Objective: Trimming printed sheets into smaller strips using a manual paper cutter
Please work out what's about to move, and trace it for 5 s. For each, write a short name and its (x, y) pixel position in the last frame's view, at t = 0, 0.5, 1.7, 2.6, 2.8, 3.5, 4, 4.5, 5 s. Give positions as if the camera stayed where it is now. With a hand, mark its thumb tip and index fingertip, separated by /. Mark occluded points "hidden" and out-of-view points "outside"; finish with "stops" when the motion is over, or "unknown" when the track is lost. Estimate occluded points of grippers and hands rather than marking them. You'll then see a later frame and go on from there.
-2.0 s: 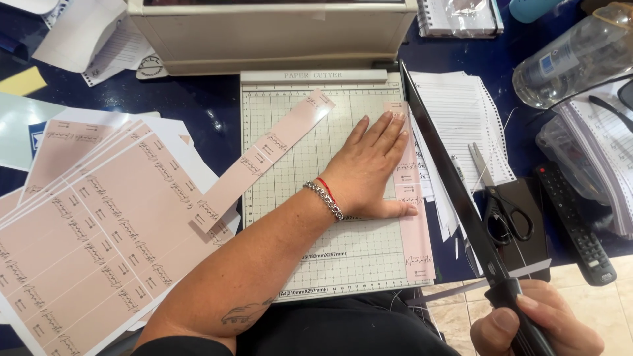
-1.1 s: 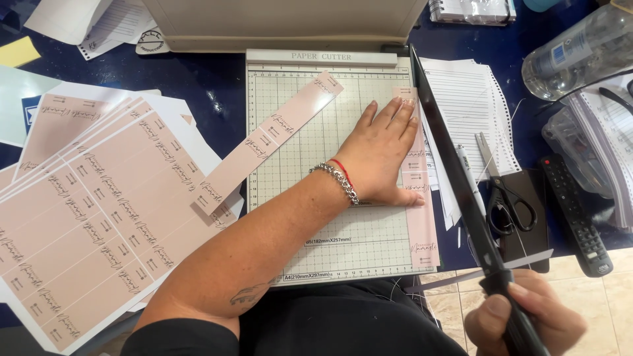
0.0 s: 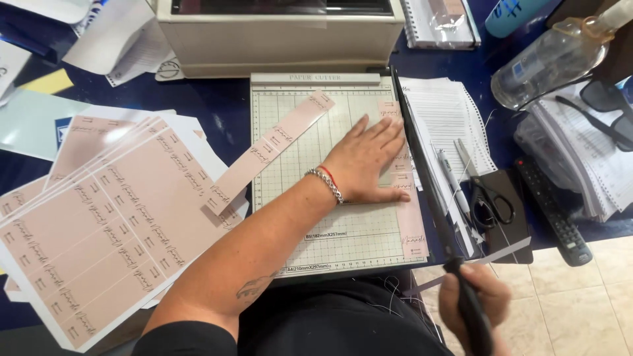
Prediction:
black paper cutter blade arm: (434, 208) (469, 189) (529, 192) (443, 185) (435, 189) (431, 189) stops
pink printed strip: (404, 180) (382, 187) (408, 180) (408, 157) (409, 153) (407, 153) (402, 152) (372, 155) (373, 154)
left hand: (414, 201)/(406, 133) (398, 234)/(379, 178) (463, 253)/(489, 242) (427, 227)/(408, 164) (427, 224)/(411, 161) (425, 224)/(409, 160) stops
right hand: (449, 278)/(467, 272) (516, 236)/(536, 233) (499, 230)/(523, 222) (460, 262)/(474, 246) (450, 265)/(465, 251) (443, 266)/(455, 254) stops

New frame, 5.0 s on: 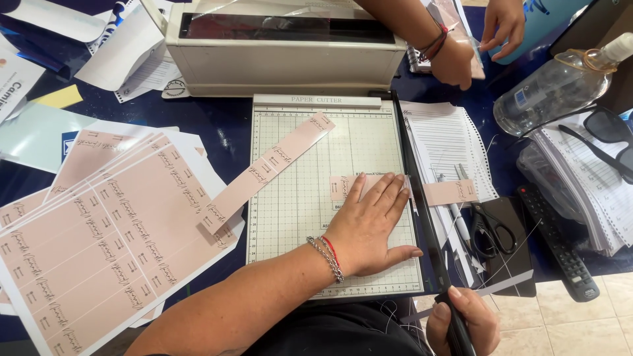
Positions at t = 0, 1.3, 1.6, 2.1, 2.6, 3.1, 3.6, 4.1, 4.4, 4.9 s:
black paper cutter blade arm: (426, 222) (423, 233) (423, 233) (423, 233) (423, 233) (451, 232) (460, 231) (439, 226) (438, 223) (455, 236)
pink printed strip: (369, 187) (379, 251) (409, 209) (461, 110) (454, 105) stops
pink printed strip: (267, 170) (267, 170) (267, 170) (262, 174) (278, 170) (323, 206) (396, 200) (403, 192) (401, 184) (399, 181)
small pink paper label: (450, 192) (442, 193) (460, 164) (469, 113) stops
left hand: (422, 253)/(409, 187) (397, 295)/(389, 304) (410, 254)/(406, 262) (306, 191)/(304, 187) (252, 192)/(265, 160) (304, 220)/(311, 207) (379, 234)/(377, 216) (412, 238)/(403, 198) (415, 238)/(401, 187) (414, 241)/(403, 183)
right hand: (443, 303)/(457, 293) (454, 200)/(450, 181) (464, 191)/(469, 166) (459, 121)/(470, 104) (461, 288)/(442, 236) (470, 303)/(495, 276) (484, 284)/(509, 281) (453, 293)/(466, 286) (451, 293)/(462, 287) (447, 303)/(459, 289)

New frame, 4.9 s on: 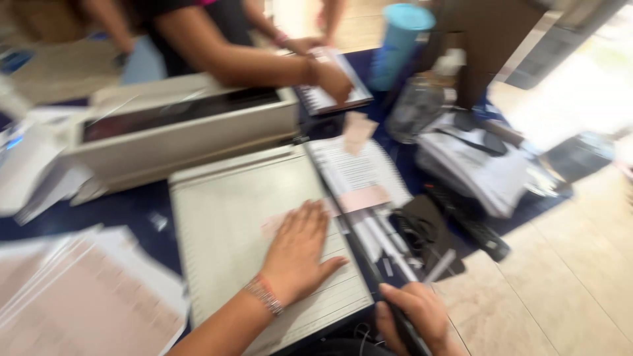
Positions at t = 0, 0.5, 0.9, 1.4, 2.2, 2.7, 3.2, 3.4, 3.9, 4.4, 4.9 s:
black paper cutter blade arm: (354, 245) (364, 239) (344, 241) (343, 247) (339, 244) (338, 244) (341, 244) (339, 244) (338, 247) (351, 243) (354, 237)
pink printed strip: (326, 209) (332, 206) (313, 215) (308, 219) (300, 219) (297, 222) (272, 231) (270, 231) (267, 234) (279, 250) (253, 266)
left hand: (350, 259)/(327, 210) (348, 259)/(331, 211) (350, 257)/(329, 211) (351, 258)/(331, 211) (350, 259)/(329, 209) (350, 259)/(329, 211) (349, 258)/(330, 210) (350, 259)/(330, 210) (349, 259)/(330, 210) (316, 240)/(289, 222) (316, 221)/(305, 185)
right hand: (382, 304)/(385, 288) (385, 301)/(389, 286) (385, 296)/(389, 286) (387, 300)/(390, 288) (384, 301)/(390, 289) (383, 304)/(390, 291) (388, 297)/(394, 286) (386, 299)/(393, 287) (382, 305)/(388, 295) (394, 286)/(397, 276) (399, 271)/(402, 258)

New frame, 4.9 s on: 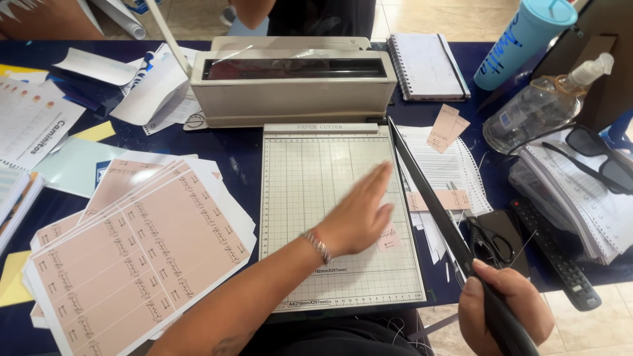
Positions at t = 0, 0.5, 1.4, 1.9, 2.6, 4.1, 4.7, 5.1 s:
black paper cutter blade arm: (447, 225) (452, 217) (436, 227) (429, 226) (427, 228) (419, 240) stops
pink printed strip: (383, 222) (383, 222) (399, 203) (398, 199) (397, 200) (397, 219) (420, 311) (467, 243)
small pink paper label: (440, 201) (440, 201) (440, 201) (440, 201) (440, 201) (440, 201) (439, 206) (400, 191)
left hand: (394, 203)/(389, 165) (416, 199)/(420, 218) (404, 230)/(397, 188) (404, 229)/(396, 186) (405, 228)/(401, 186) (398, 241)/(395, 197) (385, 303)/(378, 310) (419, 230)/(422, 227)
right hand: (474, 277)/(480, 265) (486, 265)/(489, 254) (462, 287)/(460, 276) (449, 298)/(453, 283) (448, 297)/(452, 287) (452, 299)/(449, 265) (448, 202)/(442, 192) (434, 195)/(415, 187)

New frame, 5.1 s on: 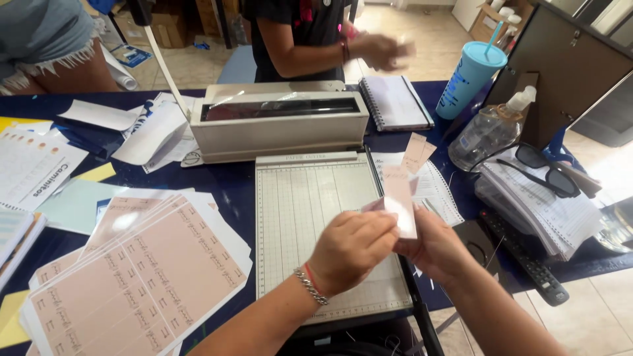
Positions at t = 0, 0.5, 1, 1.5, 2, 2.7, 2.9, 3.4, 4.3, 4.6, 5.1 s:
pink printed strip: (413, 153) (413, 153) (413, 153) (413, 153) (413, 153) (414, 155) (411, 156) (397, 111) (377, 133) (371, 141) (371, 141)
pink printed strip: (399, 201) (362, 181) (349, 170) (357, 176) (350, 166) hidden hidden hidden hidden hidden hidden
small pink paper label: (423, 156) (423, 156) (423, 156) (423, 156) (423, 156) (410, 162) (406, 165) (400, 113) hidden hidden hidden
small pink paper label: (378, 206) (364, 170) (375, 157) (381, 189) (369, 198) (406, 164) (403, 168) (396, 113) hidden hidden hidden
pink printed label sheet: (136, 285) (136, 285) (136, 285) (136, 285) (136, 285) (136, 285) (136, 285) (136, 285) (136, 285) (136, 285) (144, 307)
left hand: (394, 235)/(396, 231) (352, 209)/(357, 203) (336, 190)/(339, 185) (344, 199)/(349, 197) (341, 199)/(345, 195) (356, 223)/(358, 214) (357, 223)/(360, 216) (358, 222)/(361, 217) (358, 216)/(359, 217) (286, 247)/(279, 243) outside/(178, 321)
right hand: (408, 209)/(391, 204) (393, 186)/(385, 186) (377, 163)/(389, 152) (378, 162)/(379, 156) (369, 175)/(376, 167) (411, 144)/(428, 140) (412, 153)/(424, 139) (397, 121)/(403, 106) (378, 131)/(379, 123) (412, 212)/(406, 196) (423, 338)/(427, 296)

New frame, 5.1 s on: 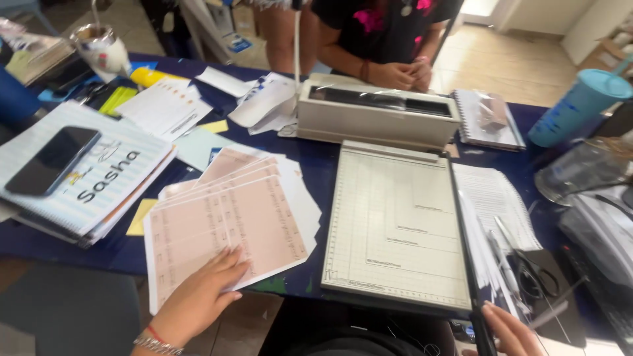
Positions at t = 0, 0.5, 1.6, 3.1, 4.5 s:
black paper cutter blade arm: (468, 259) (509, 263) (523, 225) (493, 224) (491, 228)
pink printed label sheet: (228, 240) (272, 201) (396, 219) hidden (389, 217)
left hand: (238, 295)/(250, 261) (259, 250)/(264, 231) (463, 263)/(451, 208) unknown
right hand: (471, 350)/(485, 309) (522, 317)/(544, 287) (543, 286)/(571, 280) (508, 305)/(523, 310) (514, 309)/(524, 316)

